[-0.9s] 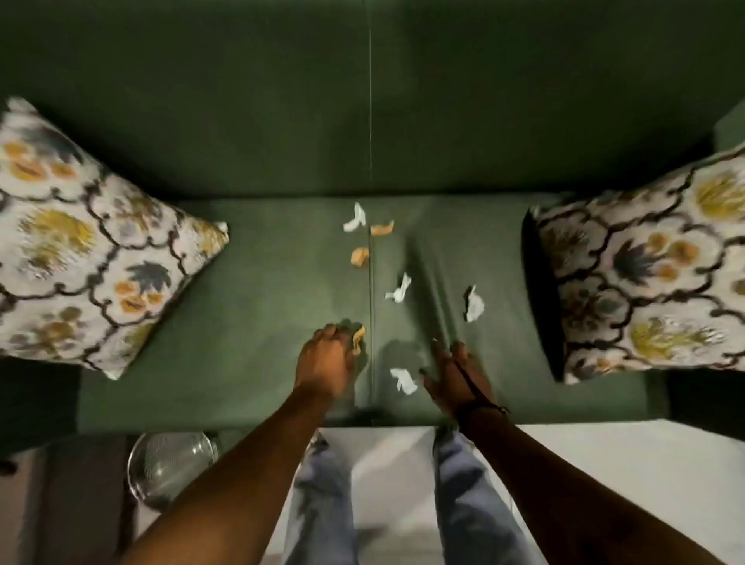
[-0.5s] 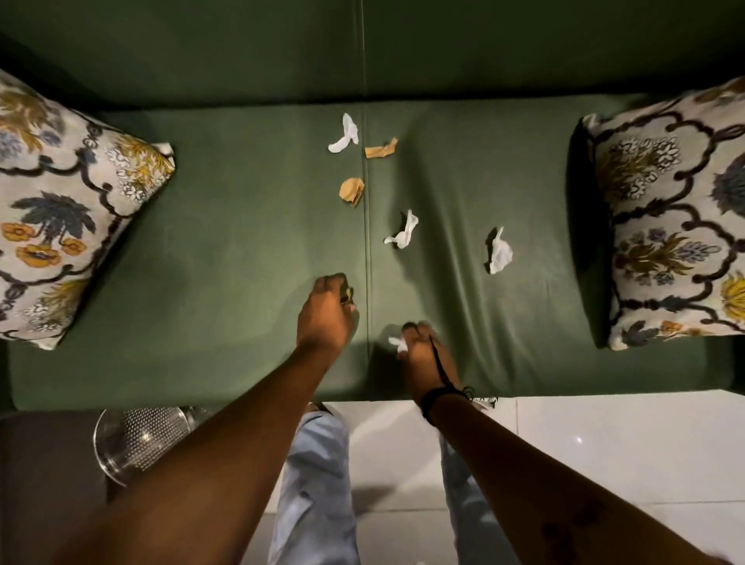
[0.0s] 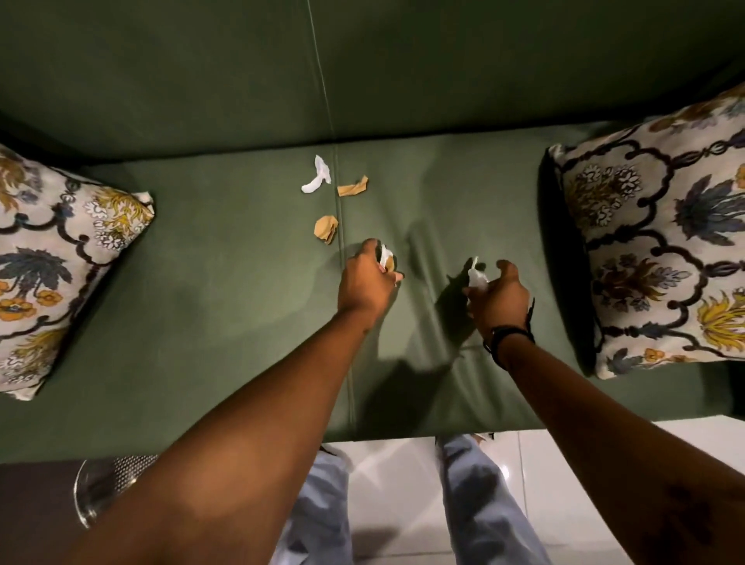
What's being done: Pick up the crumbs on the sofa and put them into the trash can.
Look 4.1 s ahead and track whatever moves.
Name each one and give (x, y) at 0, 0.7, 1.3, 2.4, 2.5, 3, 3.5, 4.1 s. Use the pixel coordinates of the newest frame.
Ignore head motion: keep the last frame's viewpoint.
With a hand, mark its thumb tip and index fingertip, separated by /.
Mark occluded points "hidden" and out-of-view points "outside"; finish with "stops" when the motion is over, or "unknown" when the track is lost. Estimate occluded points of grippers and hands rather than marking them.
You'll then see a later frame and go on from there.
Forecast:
small brown paper scrap: (392, 266) (306, 292) hidden hidden hidden hidden hidden hidden
twisted white tissue scrap: (384, 256) (289, 297) (88, 480) hidden hidden hidden hidden hidden
white tissue wad: (477, 276) (334, 262) (196, 335) hidden hidden hidden hidden hidden
curved white tissue scrap: (318, 176) (318, 176) (318, 176) (318, 176) (318, 176) (297, 199) hidden hidden
brown paper strip: (353, 188) (353, 188) (353, 188) (353, 188) (354, 193) (342, 213) hidden hidden
left hand: (396, 276)/(386, 254) (308, 299)/(303, 301) (141, 449)/(126, 463) (238, 264)/(234, 257) (283, 221)/(273, 210) (292, 211)/(301, 209) (94, 502)/(97, 503) outside
right hand: (477, 288)/(495, 265) (340, 267)/(341, 260) (210, 338)/(213, 343) (321, 234)/(323, 206) (351, 201)/(354, 174) (349, 213)/(344, 217) (92, 495)/(94, 497) outside

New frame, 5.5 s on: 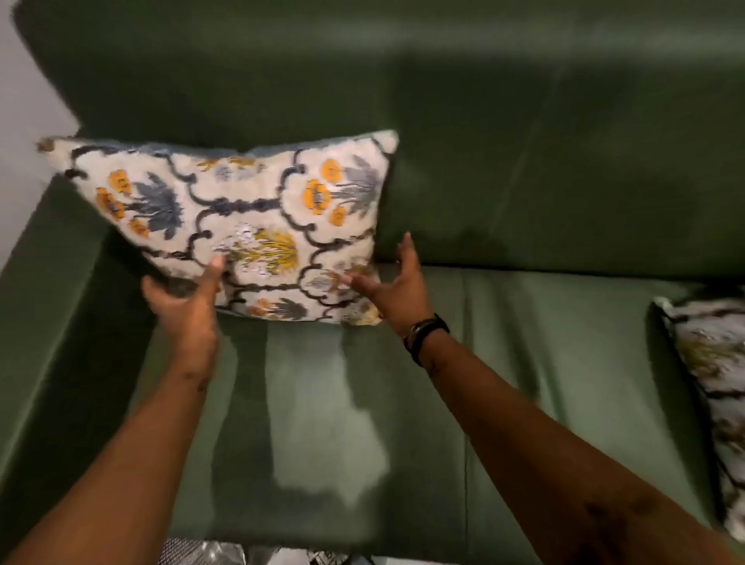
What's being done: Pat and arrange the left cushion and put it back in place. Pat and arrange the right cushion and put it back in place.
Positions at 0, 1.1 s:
floral patterned cushion: (712, 384) outside
left hand: (219, 263)/(165, 267) outside
right hand: (345, 277)/(402, 235) outside

